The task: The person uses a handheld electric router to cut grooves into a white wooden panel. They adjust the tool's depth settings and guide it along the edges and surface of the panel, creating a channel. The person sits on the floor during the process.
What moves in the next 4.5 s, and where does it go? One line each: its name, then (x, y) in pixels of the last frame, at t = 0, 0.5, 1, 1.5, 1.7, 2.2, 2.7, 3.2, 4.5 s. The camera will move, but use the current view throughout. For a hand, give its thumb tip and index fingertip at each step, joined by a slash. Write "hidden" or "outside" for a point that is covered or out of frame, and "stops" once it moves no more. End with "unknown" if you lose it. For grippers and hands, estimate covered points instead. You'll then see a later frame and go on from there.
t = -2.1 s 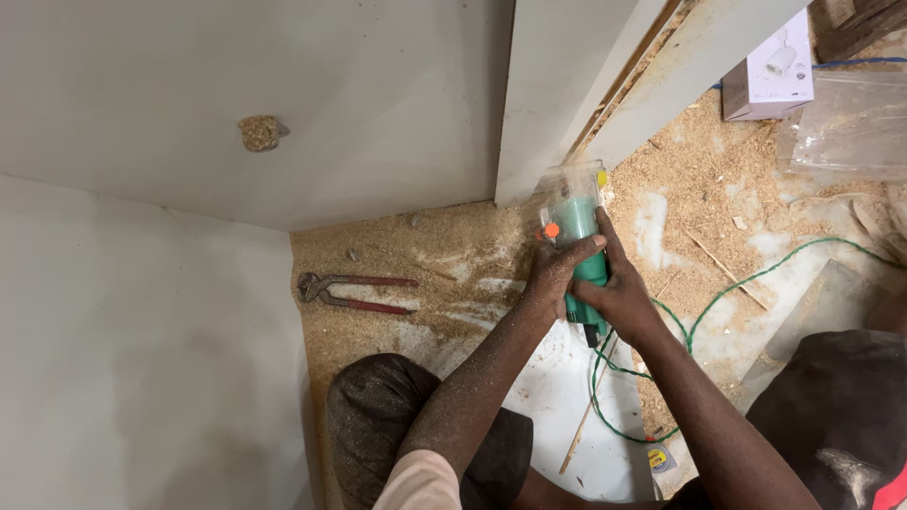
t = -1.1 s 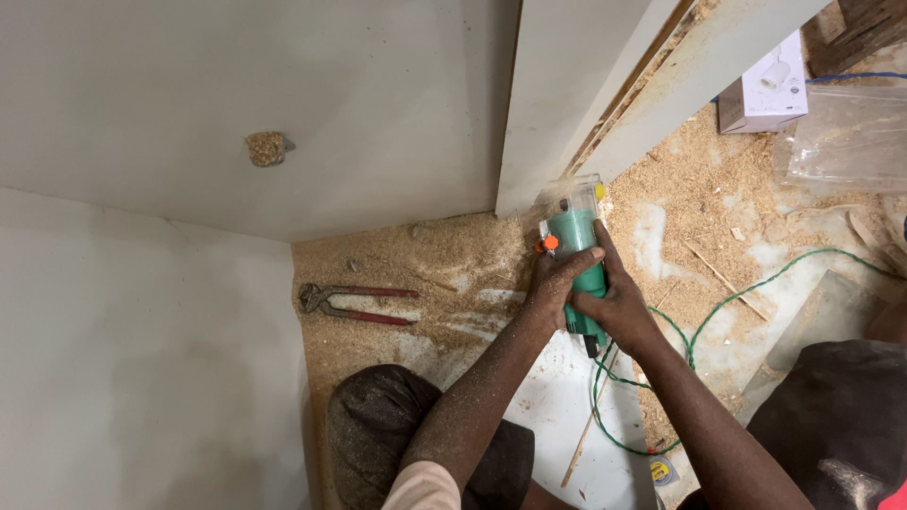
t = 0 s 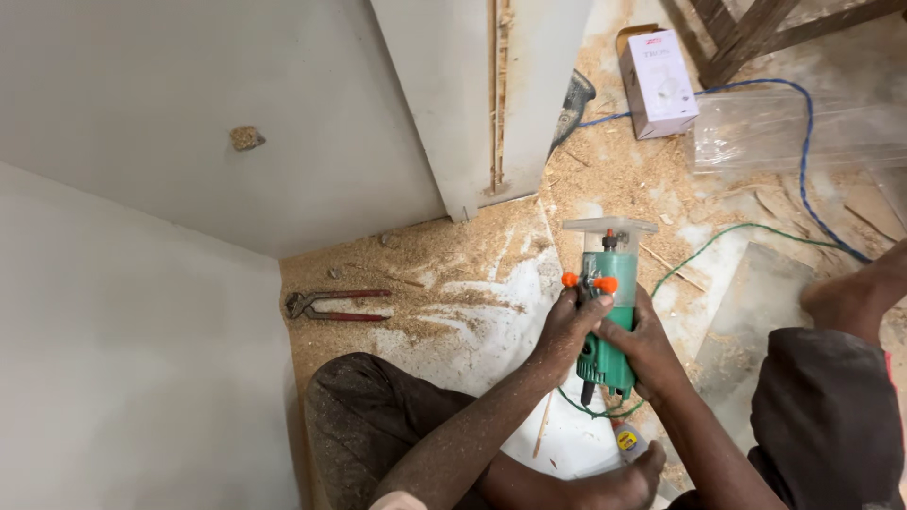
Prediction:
green electric trim router: (608, 305) (622, 315) (623, 318) (620, 321) (626, 316) (630, 304) (622, 308) (613, 304) (576, 293)
left hand: (606, 298)/(604, 294) (595, 311)/(590, 289) (579, 287)/(579, 298) (580, 295)/(577, 294) (620, 373)/(570, 277) (627, 414)/(636, 334) (622, 412)/(612, 338) (615, 405)/(610, 364) (539, 345)/(538, 321)
right hand: (598, 323)/(610, 278) (612, 340)/(617, 291) (615, 347)/(618, 289) (614, 353)/(609, 294) (617, 335)/(612, 292) (620, 314)/(619, 284) (611, 317)/(611, 289) (601, 313)/(607, 286) (568, 310)/(569, 281)

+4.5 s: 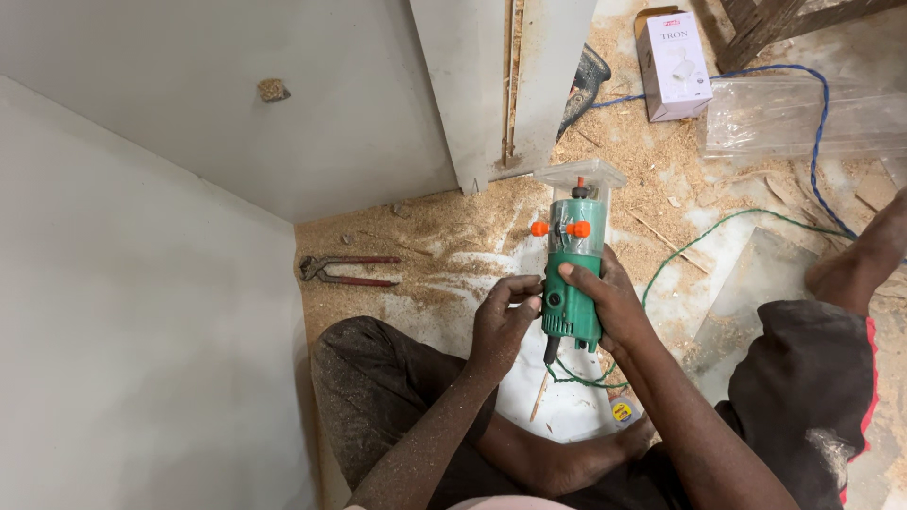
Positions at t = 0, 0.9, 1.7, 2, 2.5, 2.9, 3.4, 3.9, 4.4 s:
green electric trim router: (575, 255) (582, 262) (581, 264) (578, 264) (575, 262) (575, 258) (568, 271) (571, 284) (564, 285)
left hand: (536, 301)/(538, 281) (541, 227)/(550, 248) (530, 219)/(536, 253) (523, 218)/(530, 256) (522, 239)/(544, 247) (527, 267)/(539, 263) (524, 257)/(529, 245) (524, 249)/(534, 276) (516, 248)/(521, 284)
right hand: (566, 268)/(570, 245) (573, 281)/(574, 244) (571, 283)/(575, 244) (566, 280)/(572, 247) (552, 284)/(589, 231) (549, 288)/(598, 234) (552, 292)/(572, 244) (558, 299)/(567, 267) (549, 299)/(557, 268)

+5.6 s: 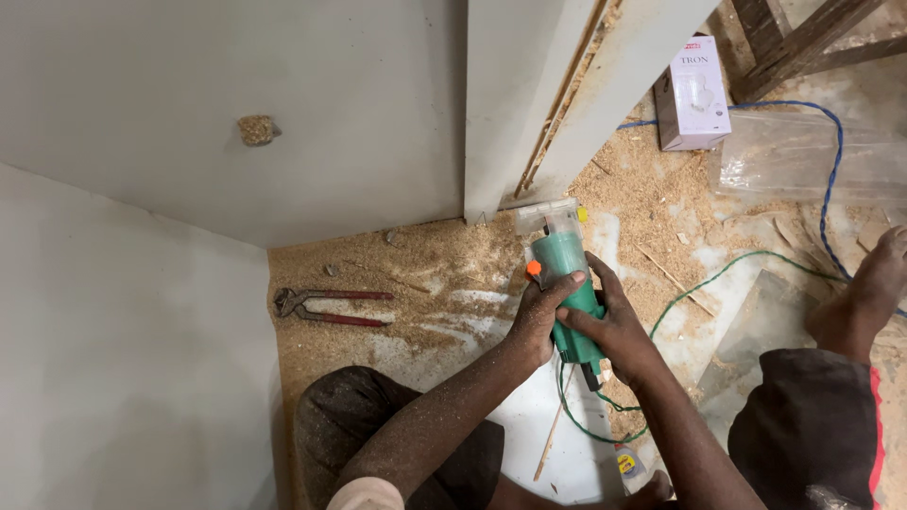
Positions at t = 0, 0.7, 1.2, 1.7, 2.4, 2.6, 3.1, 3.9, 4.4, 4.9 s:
green electric trim router: (567, 286) (551, 262) (554, 256) (570, 274) (579, 283) (578, 282) (574, 277) (565, 252) (561, 243) (559, 238)
left hand: (575, 279)/(573, 268) (562, 258)/(560, 250) (565, 255)/(566, 245) (584, 273)/(581, 263) (593, 281)/(590, 270) (594, 281)/(592, 272) (590, 276)/(588, 268) (583, 255)/(576, 237) (576, 244)/(569, 228) (575, 240)/(566, 223)
right hand: (561, 314)/(587, 258) (553, 282)/(572, 236) (555, 278)/(574, 231) (600, 367)/(596, 289) (602, 378)/(600, 318) (600, 377)/(600, 315) (603, 372)/(601, 304) (559, 280)/(589, 217) (559, 271)/(584, 209) (557, 263)/(582, 202)

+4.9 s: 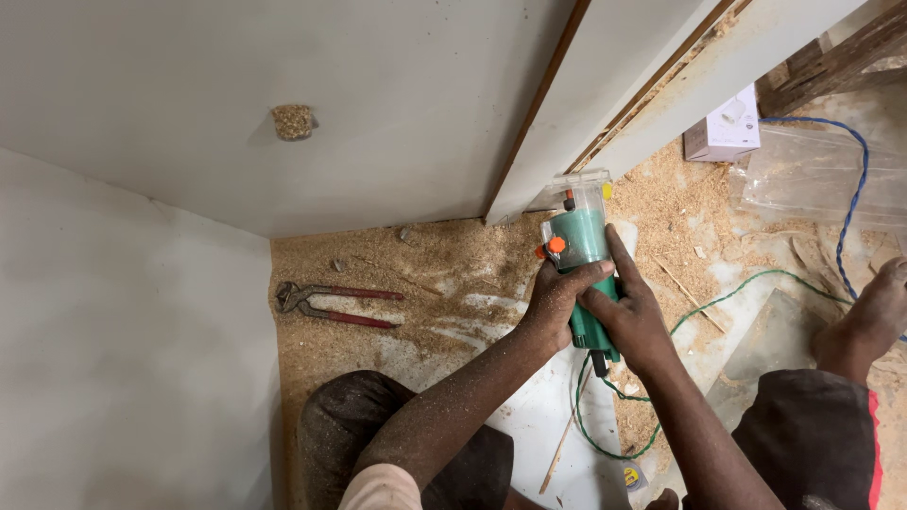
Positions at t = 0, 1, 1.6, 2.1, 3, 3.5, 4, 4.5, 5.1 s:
green electric trim router: (585, 264) (582, 264) (577, 265) (575, 266) (571, 272) stops
left hand: (604, 269)/(590, 246) (596, 268)/(583, 247) (592, 271)/(584, 252) (589, 271)/(579, 251) (584, 274)/(573, 254) stops
right hand: (584, 292)/(613, 228) (577, 290)/(609, 228) (575, 291)/(605, 230) (571, 290)/(602, 232) (562, 289)/(594, 236) stops

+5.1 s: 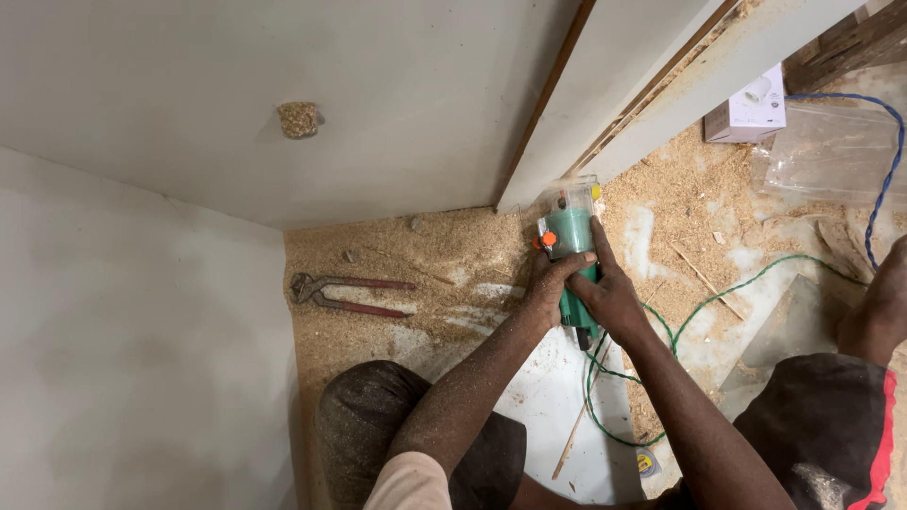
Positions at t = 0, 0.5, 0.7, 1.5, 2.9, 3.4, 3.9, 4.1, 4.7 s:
green electric trim router: (574, 256) (575, 256) (575, 257) (576, 261) (662, 358) (703, 390) (705, 412) (731, 436) outside
left hand: (587, 260)/(576, 239) (587, 259)/(578, 238) (587, 258)/(579, 239) (586, 257)/(568, 245) (689, 368)/(666, 330) (729, 398)/(696, 355) (727, 422)/(705, 378) (749, 444)/(732, 390) (482, 319)/(457, 244)
right hand: (567, 275)/(600, 220) (568, 275)/(600, 219) (566, 275)/(599, 219) (569, 274)/(599, 219) (656, 388)/(700, 315) (707, 441)/(742, 351) (713, 468)/(744, 375) (741, 501)/(765, 388) outside

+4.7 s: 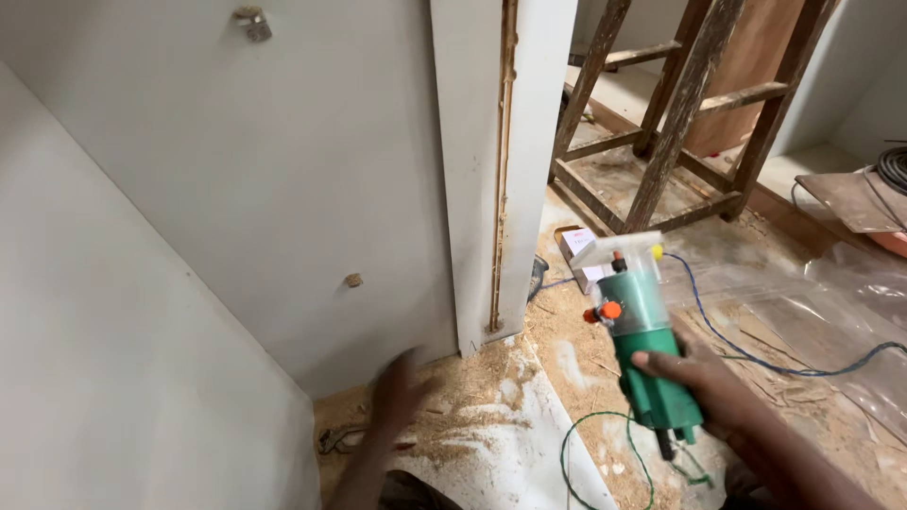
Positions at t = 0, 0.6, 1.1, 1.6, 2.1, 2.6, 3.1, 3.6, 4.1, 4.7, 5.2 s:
green electric trim router: (642, 333) (626, 313) (588, 349) (577, 339) (584, 324) (566, 270) outside outside outside outside outside
left hand: (442, 378)/(423, 349) (399, 428)/(385, 409) (383, 489)/(376, 462) outside/(369, 487) (372, 499)/(356, 488) (549, 278)/(581, 274) outside outside outside outside outside
right hand: (634, 357)/(636, 325) (617, 324)/(617, 294) (580, 363)/(581, 338) (569, 352)/(573, 333) (577, 338)/(587, 316) (574, 297)/(581, 266) (678, 118)/outside outside outside (705, 157)/(777, 46) outside

